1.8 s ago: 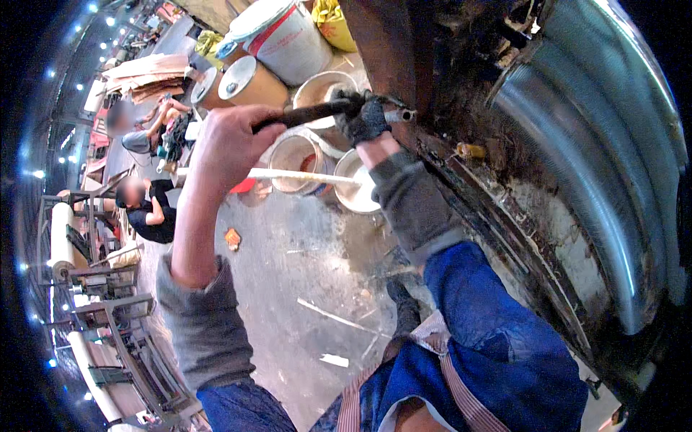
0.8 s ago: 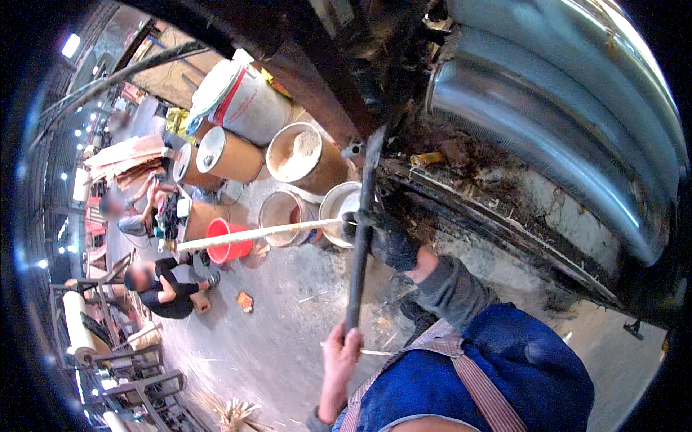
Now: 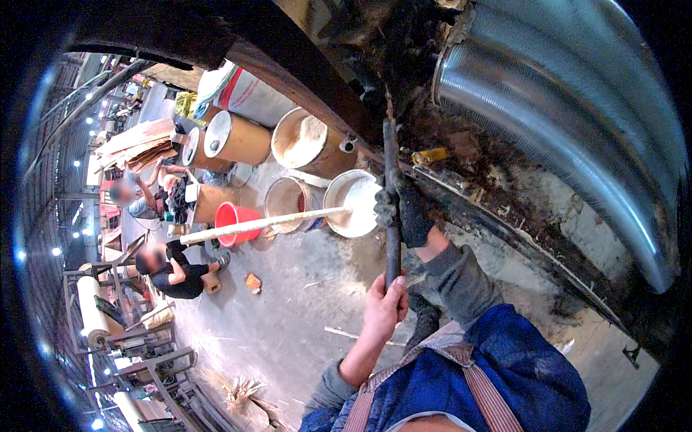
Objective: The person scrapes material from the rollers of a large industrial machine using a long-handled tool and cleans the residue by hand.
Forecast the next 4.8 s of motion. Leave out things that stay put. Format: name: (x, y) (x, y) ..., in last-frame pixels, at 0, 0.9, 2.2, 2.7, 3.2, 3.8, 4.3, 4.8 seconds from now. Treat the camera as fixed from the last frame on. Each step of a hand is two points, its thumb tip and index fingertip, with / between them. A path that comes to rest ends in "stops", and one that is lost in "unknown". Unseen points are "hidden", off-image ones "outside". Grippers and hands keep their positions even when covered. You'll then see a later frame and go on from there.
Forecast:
long-handled metal scraper: (391, 184) (412, 191) (376, 151) (381, 159) (383, 157) (381, 173) (384, 197) (391, 190)
left hand: (400, 278)/(405, 275) (418, 272)/(410, 265) (394, 225)/(389, 225) (390, 243)/(381, 246) (387, 240)/(377, 244) (388, 249)/(376, 244) (394, 278)/(376, 259) (398, 264)/(382, 247)
right hand: (392, 186)/(385, 190) (421, 205)/(417, 207) (384, 157)/(371, 166) (384, 162)/(371, 173) (389, 146)/(374, 162) (398, 145)/(381, 159) (387, 212)/(372, 216) (390, 201)/(377, 202)

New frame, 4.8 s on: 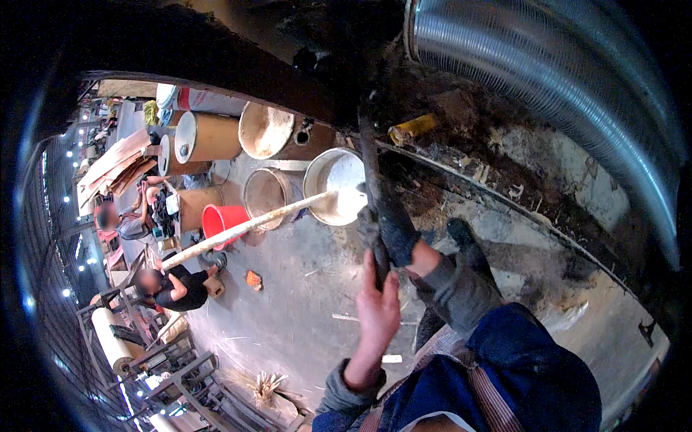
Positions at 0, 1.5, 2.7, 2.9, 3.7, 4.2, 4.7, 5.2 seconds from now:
long-handled metal scraper: (372, 181) (369, 161) (372, 143) (358, 138) (359, 137) (393, 158) (365, 136) (372, 154)
left hand: (392, 277)/(370, 255) (383, 225)/(369, 203) (368, 207)/(378, 212) (351, 197)/(361, 194) (352, 185)/(359, 201) (396, 221)/(385, 196) (362, 195)/(370, 177) (378, 223)/(372, 196)
right hand: (373, 197)/(356, 199) (376, 175)/(365, 174) (373, 153)/(362, 148) (357, 128)/(358, 142) (353, 116)/(352, 129) (388, 171)/(384, 174) (362, 128)/(355, 123) (383, 162)/(372, 165)

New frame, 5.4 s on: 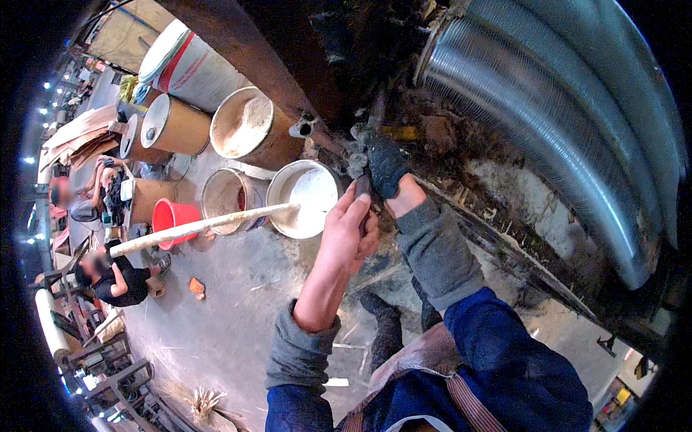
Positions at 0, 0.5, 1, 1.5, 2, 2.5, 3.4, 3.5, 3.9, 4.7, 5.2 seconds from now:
long-handled metal scraper: (370, 140) (358, 119) (357, 148) (364, 211) (362, 198) (363, 201) (372, 192) (405, 193) (362, 204) (366, 175) (363, 167)
left hand: (366, 199)/(368, 182) (348, 163)/(355, 158) (345, 205)/(341, 181) (362, 302)/(360, 281) (368, 283)/(376, 271) (365, 285)/(370, 265) (378, 285)/(364, 260) (377, 300)/(366, 274) (364, 292)/(353, 271) (366, 270)/(359, 246) (360, 272)/(355, 251)
right hand: (368, 129)/(359, 133) (353, 104)/(349, 109) (348, 143)/(348, 151) (344, 226)/(350, 238) (349, 221)/(343, 221) (345, 211)/(347, 220) (360, 217)/(361, 207) (370, 231)/(370, 225) (349, 224)/(352, 233) (352, 202)/(355, 205) (342, 203)/(352, 214)

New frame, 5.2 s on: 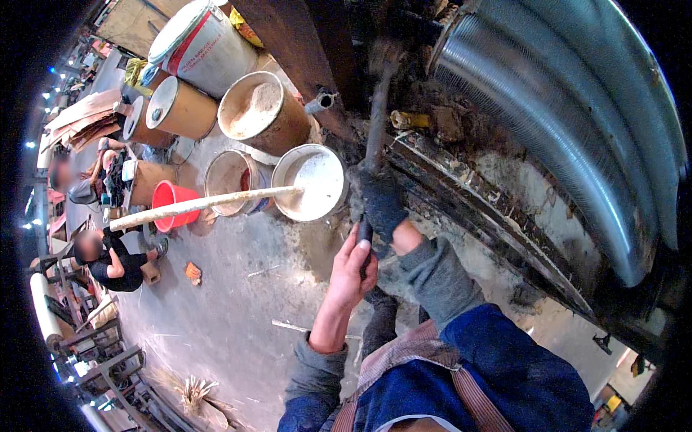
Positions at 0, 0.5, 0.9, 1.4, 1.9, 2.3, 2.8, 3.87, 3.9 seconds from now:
long-handled metal scraper: (375, 146) (375, 180) (376, 192) (376, 178) (366, 161) (392, 153) (404, 150) (407, 101) (408, 94)
left hand: (369, 247)/(362, 228) (371, 258)/(381, 248) (371, 273)/(376, 253) (375, 255)/(382, 239) (359, 245)/(359, 224) (375, 264)/(359, 235) (402, 245)/(392, 216) (420, 229)/(401, 201) (419, 220)/(400, 193)
right hand: (353, 179)/(363, 190) (353, 191)/(359, 198) (357, 199)/(362, 213) (363, 187)/(361, 196) (347, 179)/(342, 185) (364, 188)/(359, 192) (392, 166)/(385, 169) (417, 146)/(402, 141) (414, 136)/(400, 132)

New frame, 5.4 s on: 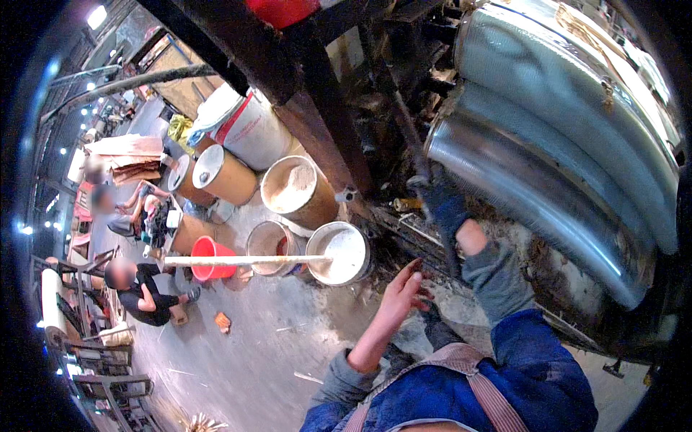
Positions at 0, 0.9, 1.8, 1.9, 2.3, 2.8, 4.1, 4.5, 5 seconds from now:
long-handled metal scraper: (417, 157) (423, 147) (373, 196) (372, 190) (385, 140) (371, 140) (424, 66) (441, 24) (481, 62)
left hand: (417, 274)/(417, 261) (369, 334)/(369, 326) (387, 318)/(356, 271) (398, 315)/(356, 267) (414, 291)/(364, 222) (405, 274)/(354, 207) (456, 151)/(440, 96) (446, 74)/(417, 34) (464, 156)/(446, 108)
right hand: (413, 187)/(416, 169) (419, 167)/(426, 145) (391, 218)/(371, 220) (385, 216)/(363, 218) (398, 197)/(381, 179) (381, 188)/(362, 171) (435, 91)/(420, 83) (441, 38)/(427, 34) (514, 96)/(487, 83)

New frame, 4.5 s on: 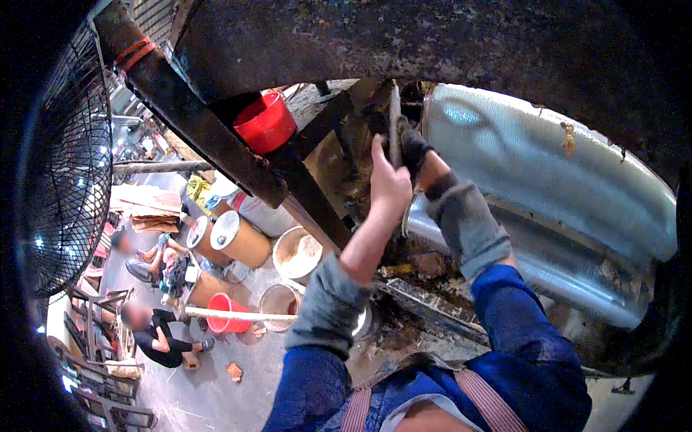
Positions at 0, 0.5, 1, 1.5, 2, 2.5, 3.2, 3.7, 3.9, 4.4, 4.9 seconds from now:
long-handled metal scraper: (395, 121) (411, 163) (422, 116) (418, 134) (424, 150) (441, 135) (450, 130) (456, 127) (458, 126) (423, 122) (417, 140)
left hand: (399, 167)/(374, 137) (400, 241)/(386, 207) (237, 161)/(213, 153) (242, 162)/(212, 158) (241, 161)/(205, 163) (244, 166)/(204, 168) (260, 160)/(215, 163) (257, 159)/(210, 165) (261, 161)/(213, 167) (264, 154)/(216, 160) (269, 151)/(216, 159)
right hand: (397, 133)/(386, 130) (438, 187)/(421, 177) (445, 124)/(428, 126) (434, 155)/(426, 153) (442, 146)/(433, 151) (444, 112)/(434, 115) (452, 98)/(442, 99) (441, 105)/(431, 105) (442, 103)/(431, 102) (441, 142)/(428, 138) (432, 178)/(420, 171)

